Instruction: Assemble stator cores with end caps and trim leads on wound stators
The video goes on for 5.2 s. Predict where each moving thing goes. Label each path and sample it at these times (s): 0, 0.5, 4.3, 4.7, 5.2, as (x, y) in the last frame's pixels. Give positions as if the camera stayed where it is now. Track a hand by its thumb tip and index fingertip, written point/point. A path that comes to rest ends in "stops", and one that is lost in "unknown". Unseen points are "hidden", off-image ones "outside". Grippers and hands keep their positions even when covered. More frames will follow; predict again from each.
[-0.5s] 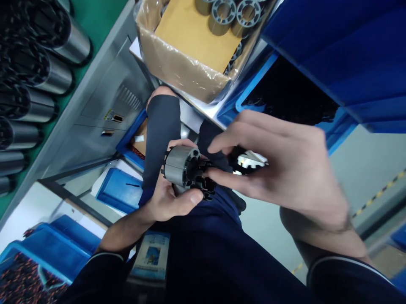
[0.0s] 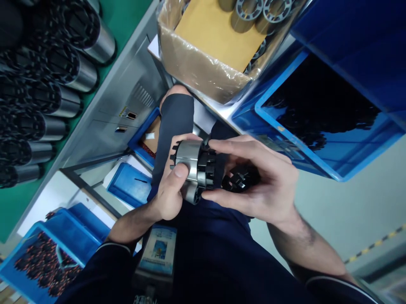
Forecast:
steel stator core with black end caps: (190, 160) (192, 167) outside outside outside
steel stator core with black end caps: (192, 193) (193, 198) outside outside outside
black plastic end cap: (209, 165) (211, 169) outside outside hidden
black plastic end cap: (240, 177) (237, 177) outside outside outside
left hand: (177, 167)/(188, 158) (194, 173)/(198, 145) unknown
right hand: (193, 196)/(203, 147) (193, 198)/(210, 155) (138, 277)/outside (110, 301)/(107, 303) outside

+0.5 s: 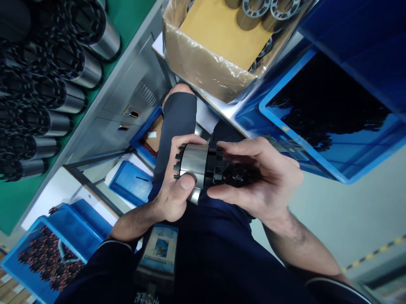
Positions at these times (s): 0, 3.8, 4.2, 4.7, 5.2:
steel stator core with black end caps: (195, 165) outside outside outside (67, 252)
steel stator core with black end caps: (195, 195) outside outside outside (80, 249)
black plastic end cap: (214, 166) outside outside outside (71, 246)
black plastic end cap: (241, 175) outside outside outside (81, 245)
right hand: (195, 195)/(214, 153) (139, 271)/(122, 300) (111, 294)/(108, 296) outside (91, 228)/(74, 246)

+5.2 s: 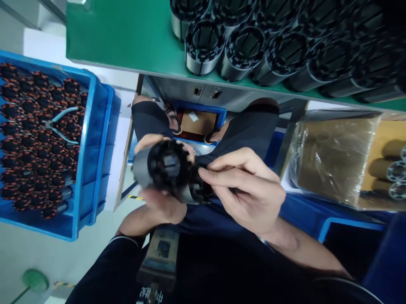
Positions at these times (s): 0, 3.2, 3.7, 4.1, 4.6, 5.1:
steel stator core with black end caps: (162, 166) hidden outside outside outside outside
right hand: (205, 175)/(197, 180) (250, 140)/(232, 143) (235, 143)/(221, 150) (238, 129)/(224, 137) (252, 120)/(232, 131) (326, 100)/(292, 120)

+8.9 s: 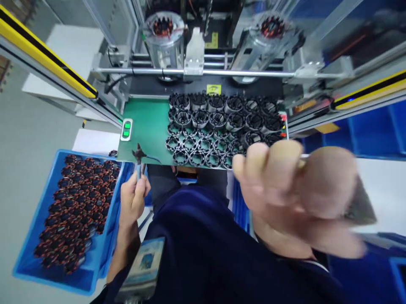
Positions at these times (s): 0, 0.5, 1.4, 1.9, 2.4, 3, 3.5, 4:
light blue handled wire cutters: (140, 162) (204, 177) outside (299, 12) outside (180, 4) (178, 5) (175, 4)
left hand: (144, 174)/(144, 189) (209, 198)/(204, 196) unknown
right hand: (287, 202)/(256, 192) (195, 203)/(181, 160) (314, 4)/outside (302, 17)/(284, 5) outside (176, 15)/(170, 1) (175, 14)/(168, 6) (164, 13)/(172, 5)

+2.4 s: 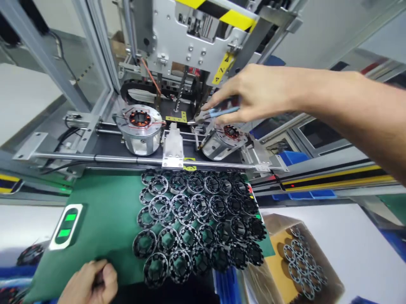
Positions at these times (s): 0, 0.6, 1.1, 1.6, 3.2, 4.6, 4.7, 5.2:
light blue handled wire cutters: (217, 111) (160, 107) (157, 107) (157, 113) (237, 210) stops
copper-wound stator: (140, 118) (140, 118) (140, 118) (140, 118) (137, 121) (95, 238) (75, 255) (82, 256)
copper-wound stator: (231, 132) (231, 132) (231, 132) (231, 132) hidden (249, 127) (260, 100) (99, 210)
left hand: (106, 260)/(104, 264) (110, 261)/(110, 263) (113, 261)/(113, 263) (108, 261)/(110, 264) (144, 137)/(131, 127) (109, 234)/(99, 235) (97, 251)/(85, 258) (93, 256)/(88, 245)
right hand: (210, 121)/(204, 110) (155, 116)/(149, 104) (154, 115)/(148, 106) (144, 119)/(152, 113) unknown

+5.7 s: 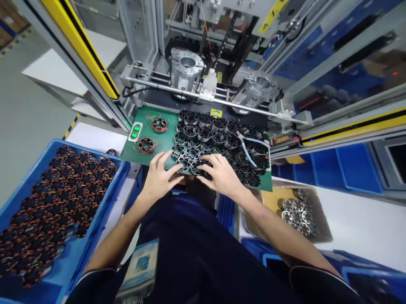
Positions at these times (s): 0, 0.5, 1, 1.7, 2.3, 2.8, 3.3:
steel stator core with black end caps: (180, 168) (171, 176) (175, 188) (173, 188) (168, 185) (187, 183) (187, 173)
steel stator core with black end caps: (199, 169) (217, 172) (225, 169) (272, 89) (268, 76) hidden hidden
left hand: (179, 174)/(180, 166) (177, 185)/(167, 185) (181, 196)/(169, 196) (175, 189)/(169, 191) (173, 186)/(163, 173) (173, 181)/(188, 177) (174, 164)/(184, 168)
right hand: (197, 173)/(196, 167) (217, 180)/(219, 166) (253, 166)/(221, 147) (268, 93)/(273, 77) (266, 85)/(266, 68) unknown

